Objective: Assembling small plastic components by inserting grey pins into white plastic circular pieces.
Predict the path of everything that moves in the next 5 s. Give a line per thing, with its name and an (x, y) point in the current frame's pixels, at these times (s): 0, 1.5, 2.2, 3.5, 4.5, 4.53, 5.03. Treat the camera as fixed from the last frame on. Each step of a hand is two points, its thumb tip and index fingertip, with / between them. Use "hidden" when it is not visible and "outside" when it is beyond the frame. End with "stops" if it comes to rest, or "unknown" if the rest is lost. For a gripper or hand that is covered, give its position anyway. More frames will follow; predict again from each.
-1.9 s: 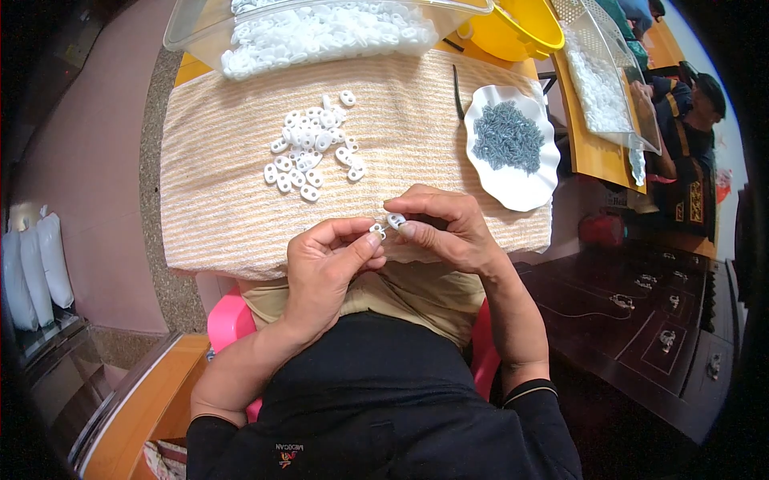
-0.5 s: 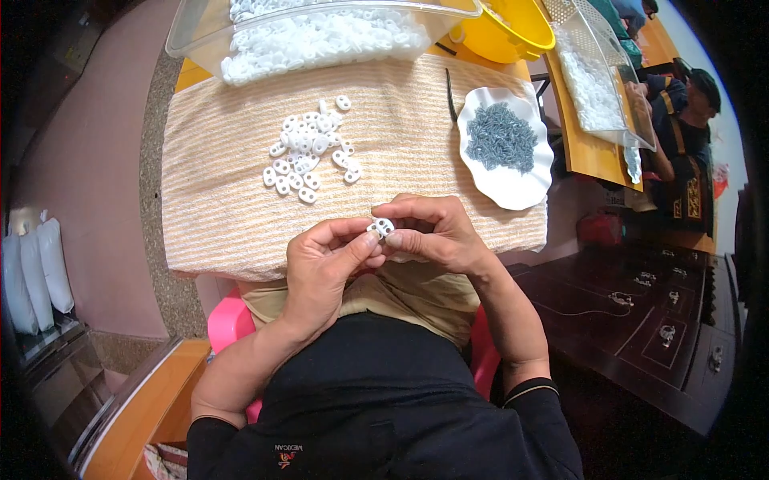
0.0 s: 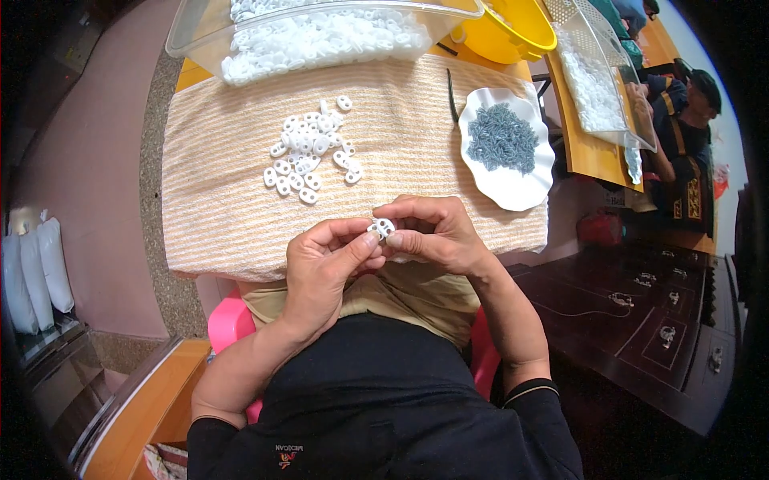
white oval two-hole plastic shell: (384, 227) (386, 231) (381, 235) (391, 226) (537, 6) (537, 6) hidden
left hand: (369, 236)/(372, 224) (368, 238)/(369, 228) (370, 238)/(363, 224) (376, 235)/(377, 222) (383, 244)/(382, 233) stops
right hand: (393, 238)/(375, 216) (390, 247)/(375, 219) (383, 253)/(377, 219) (390, 233)/(399, 209) (558, 15)/(561, 6) (556, 17)/(559, 8) (444, 140)/(444, 126)

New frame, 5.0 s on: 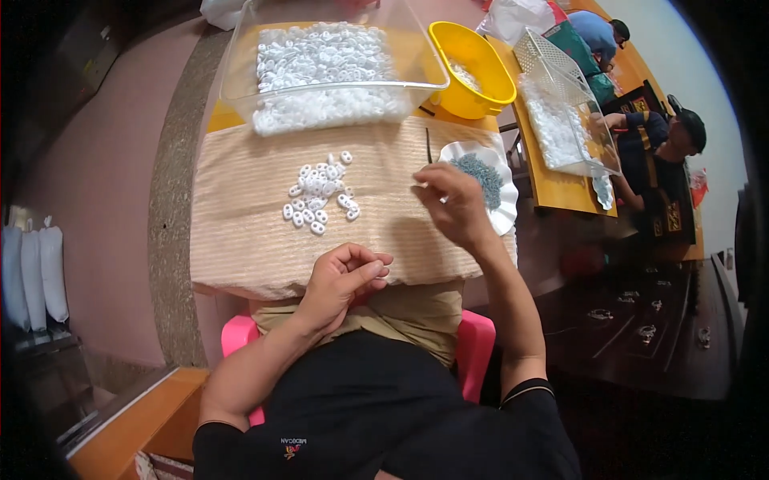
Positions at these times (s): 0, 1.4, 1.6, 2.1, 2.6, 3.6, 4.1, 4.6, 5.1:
left hand: (376, 265)/(375, 260) (373, 261)/(371, 258) (373, 260)/(370, 257) (364, 255)/(363, 251) (363, 251)/(369, 246) (361, 252)/(363, 240) (362, 252)/(362, 240) (353, 245)/(360, 239) (368, 260)/(369, 251)
right hand: (422, 188)/(421, 177) (355, 215)/(352, 210) (361, 219)/(359, 212) (378, 231)/(381, 224) (376, 253)/(372, 243) (380, 222)/(378, 212) (365, 198)/(366, 194) (373, 249)/(370, 241) (381, 256)/(376, 248)

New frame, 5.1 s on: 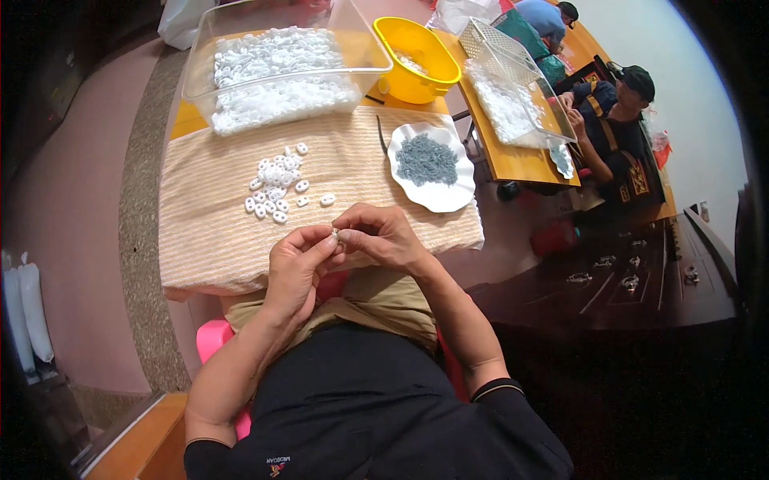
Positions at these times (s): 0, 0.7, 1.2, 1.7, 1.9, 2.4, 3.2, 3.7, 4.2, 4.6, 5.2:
small white plastic insert: (335, 232) (342, 239) (346, 244) hidden hidden hidden hidden hidden hidden hidden (351, 243)
left hand: (331, 239)/(331, 230) (336, 240)/(342, 238) stops
right hand: (344, 235)/(338, 228) (350, 241)/(348, 236) (417, 185)/(419, 177) (418, 179)/(415, 173) (420, 180)/(417, 176) (418, 183)/(421, 180) (425, 182)/(424, 181) (428, 185)/(422, 177) (430, 187)/(428, 183) (433, 186)/(433, 181) (361, 245)/(362, 243)

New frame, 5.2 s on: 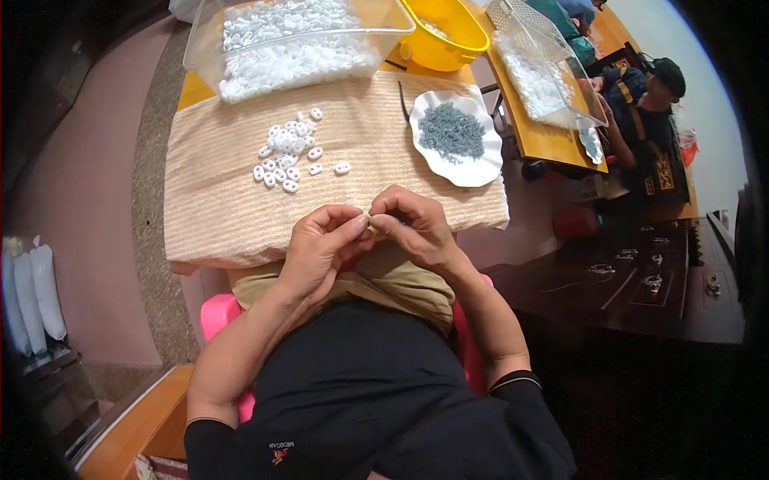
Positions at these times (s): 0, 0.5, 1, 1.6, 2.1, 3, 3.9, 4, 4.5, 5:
small white plastic insert: (367, 217) (367, 221) (367, 220) (364, 221) (364, 223) (363, 220) (364, 218) (364, 217) (357, 214) (349, 209)
small grey pin: hidden hidden (372, 221) (369, 220) (369, 222) hidden (370, 219) (371, 219) (362, 213) (356, 205)
left hand: (358, 221)/(360, 213) (360, 224)/(363, 218) (359, 225)/(363, 215) (358, 227)/(362, 215) (359, 227)/(361, 217) (359, 225)/(361, 216) (360, 221)/(364, 214) (359, 220)/(363, 212) (354, 218)/(356, 208) (345, 214)/(346, 203)
right hand: (377, 219)/(378, 218) (377, 225)/(374, 223) (379, 222)/(374, 223) (377, 221)/(373, 221) (377, 223)/(374, 223) (373, 222)/(373, 220) (379, 220)/(371, 216) (380, 220)/(371, 214) (382, 192)/(376, 184) (355, 176)/(352, 167)

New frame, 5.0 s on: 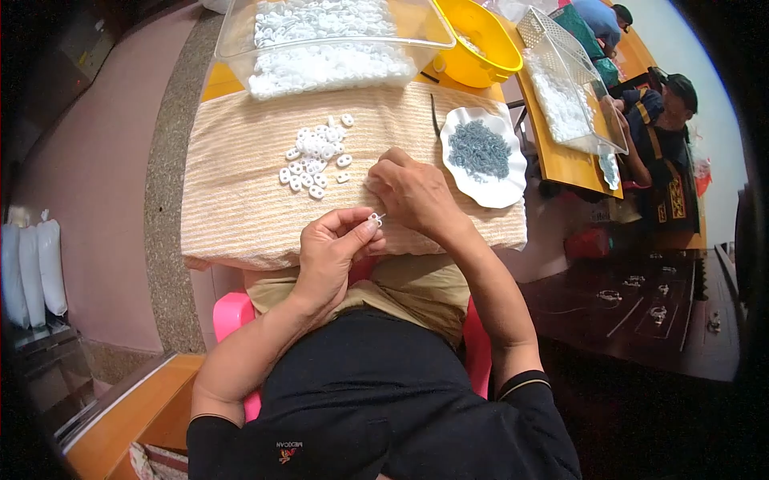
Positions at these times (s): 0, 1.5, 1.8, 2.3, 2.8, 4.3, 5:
white oval two-hole plastic shell: hidden hidden (401, 194) (393, 202) (388, 210) (384, 216) (384, 218)
right hand: (381, 186)/(380, 177) (412, 198)/(403, 187) (404, 208)/(397, 184) (398, 215)/(385, 193) (393, 226)/(380, 204) (391, 228)/(377, 209) (390, 231)/(375, 215)

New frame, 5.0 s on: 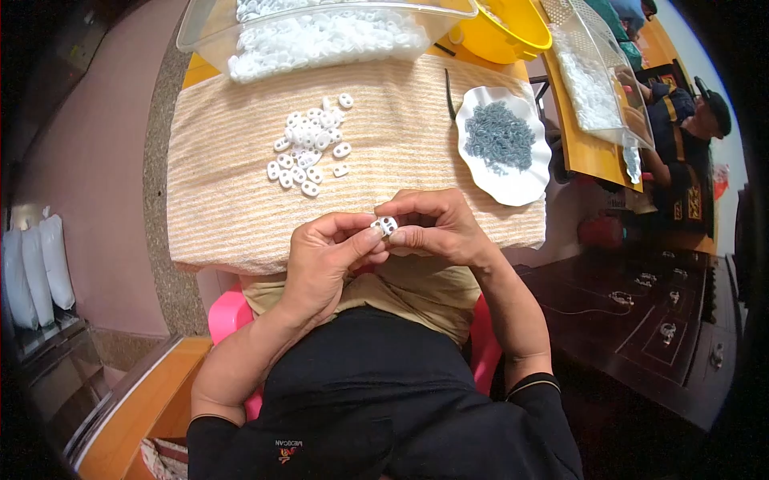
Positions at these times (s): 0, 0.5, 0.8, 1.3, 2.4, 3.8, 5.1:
white oval two-hole plastic shell: (388, 226) (388, 227) (386, 235) (380, 237) (540, 15) hidden hidden
left hand: (373, 230)/(375, 220) (376, 231)/(372, 216) (376, 236)/(367, 219) (374, 234)/(359, 227) (377, 230)/(377, 229) (368, 219)/(372, 219) (377, 224)/(388, 227)
right hand: (395, 237)/(378, 217) (395, 242)/(377, 217) (392, 252)/(376, 224) (383, 254)/(371, 228) (546, 24)/(549, 14) (388, 149)/(379, 138) (394, 241)/(388, 224)

